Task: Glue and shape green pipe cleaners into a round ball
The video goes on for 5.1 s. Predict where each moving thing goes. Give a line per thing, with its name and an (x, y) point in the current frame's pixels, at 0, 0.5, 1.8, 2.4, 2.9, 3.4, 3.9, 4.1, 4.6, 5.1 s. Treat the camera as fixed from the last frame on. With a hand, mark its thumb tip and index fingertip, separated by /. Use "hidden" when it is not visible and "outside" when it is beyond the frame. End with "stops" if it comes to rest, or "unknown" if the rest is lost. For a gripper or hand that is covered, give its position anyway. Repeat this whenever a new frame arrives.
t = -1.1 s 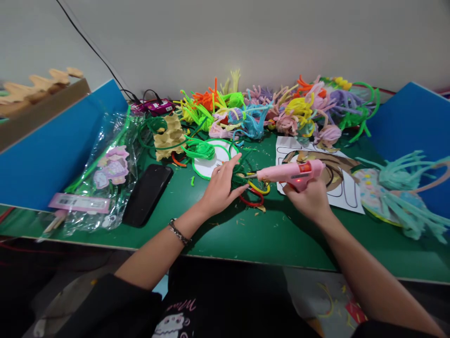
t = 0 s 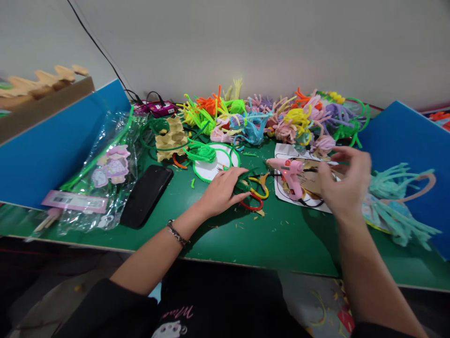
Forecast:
dark green pipe cleaner ball: (240, 184) (242, 185) (238, 179) (239, 180) (242, 180) (249, 186) (248, 186) (251, 193) (248, 190) (245, 192)
left hand: (250, 192)/(250, 171) (251, 197)/(251, 176) (249, 189)/(242, 159) (248, 188)/(244, 161) (243, 177)/(246, 164) (242, 180)/(252, 158) (245, 197)/(249, 158) (246, 205)/(266, 181) (244, 199)/(258, 177) (258, 205)/(254, 182)
right hand: (321, 164)/(329, 150) (263, 182)/(257, 177) (256, 192)/(252, 193) (247, 192)/(250, 203) (238, 196)/(246, 175) (241, 197)/(249, 172) (243, 193)/(247, 175) (242, 197)/(245, 184) (241, 196)/(245, 181) (262, 189)/(256, 184)

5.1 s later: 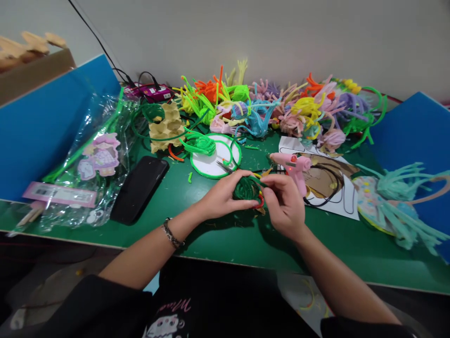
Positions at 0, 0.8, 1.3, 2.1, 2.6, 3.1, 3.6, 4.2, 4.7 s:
pink hot glue gun: (295, 165) (295, 165) (295, 165) (295, 165) (295, 165) (297, 163) (303, 170) (292, 178) (290, 179)
dark green pipe cleaner ball: (247, 191) (243, 185) (237, 180) (244, 187) (238, 178) (223, 166) (231, 173) stops
left hand: (260, 205)/(257, 180) (256, 198)/(238, 175) (252, 186)/(231, 171) (252, 205)/(243, 184) (238, 184)/(244, 172) (236, 165)/(221, 159) (245, 181)/(230, 167) stops
right hand: (266, 188)/(261, 183) (260, 196)/(252, 202) (251, 191)/(247, 185) (264, 171)/(260, 178) (268, 177)/(268, 168) (285, 170)/(290, 172) (281, 179)/(286, 184) (270, 189)/(278, 190) (269, 190)/(278, 194)

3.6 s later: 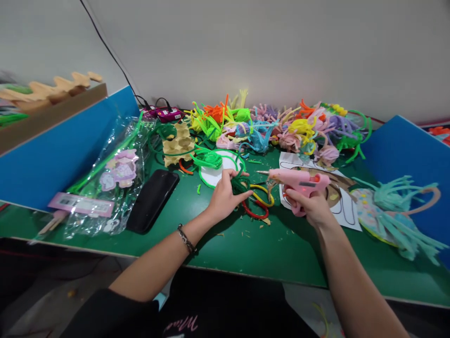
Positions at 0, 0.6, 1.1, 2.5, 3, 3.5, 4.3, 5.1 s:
pink hot glue gun: (303, 182) (293, 189) (292, 189) (295, 191) (303, 176) (291, 180) (292, 184) (292, 184)
dark green pipe cleaner ball: (238, 185) (239, 186) (239, 187) (238, 186) (237, 184) (241, 188) (249, 198) (250, 196)
left hand: (251, 192)/(237, 179) (254, 194)/(238, 181) (254, 193)/(239, 181) (251, 194)/(235, 179) (247, 190)/(232, 176) (252, 199)/(240, 182) (258, 215)/(252, 192) (264, 215)/(247, 187)
right hand: (284, 190)/(289, 195) (274, 200)/(281, 200) (273, 200)/(282, 204) (277, 201)/(287, 198) (288, 186)/(296, 187) (286, 182)/(300, 171) (273, 195)/(268, 201) (265, 209)/(257, 211)

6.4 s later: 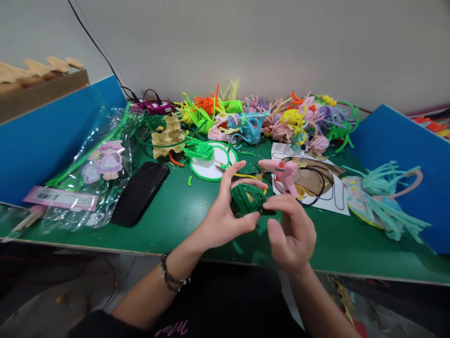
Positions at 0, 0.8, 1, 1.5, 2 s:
dark green pipe cleaner ball: (247, 201) (249, 218) (250, 219) (256, 222) (229, 200)
left hand: (264, 215)/(248, 163) (284, 232)/(258, 171) unknown
right hand: (266, 215)/(262, 207) (252, 239)/(260, 179) (253, 236)/(254, 182) (253, 239)/(249, 203) (252, 216)/(260, 180)

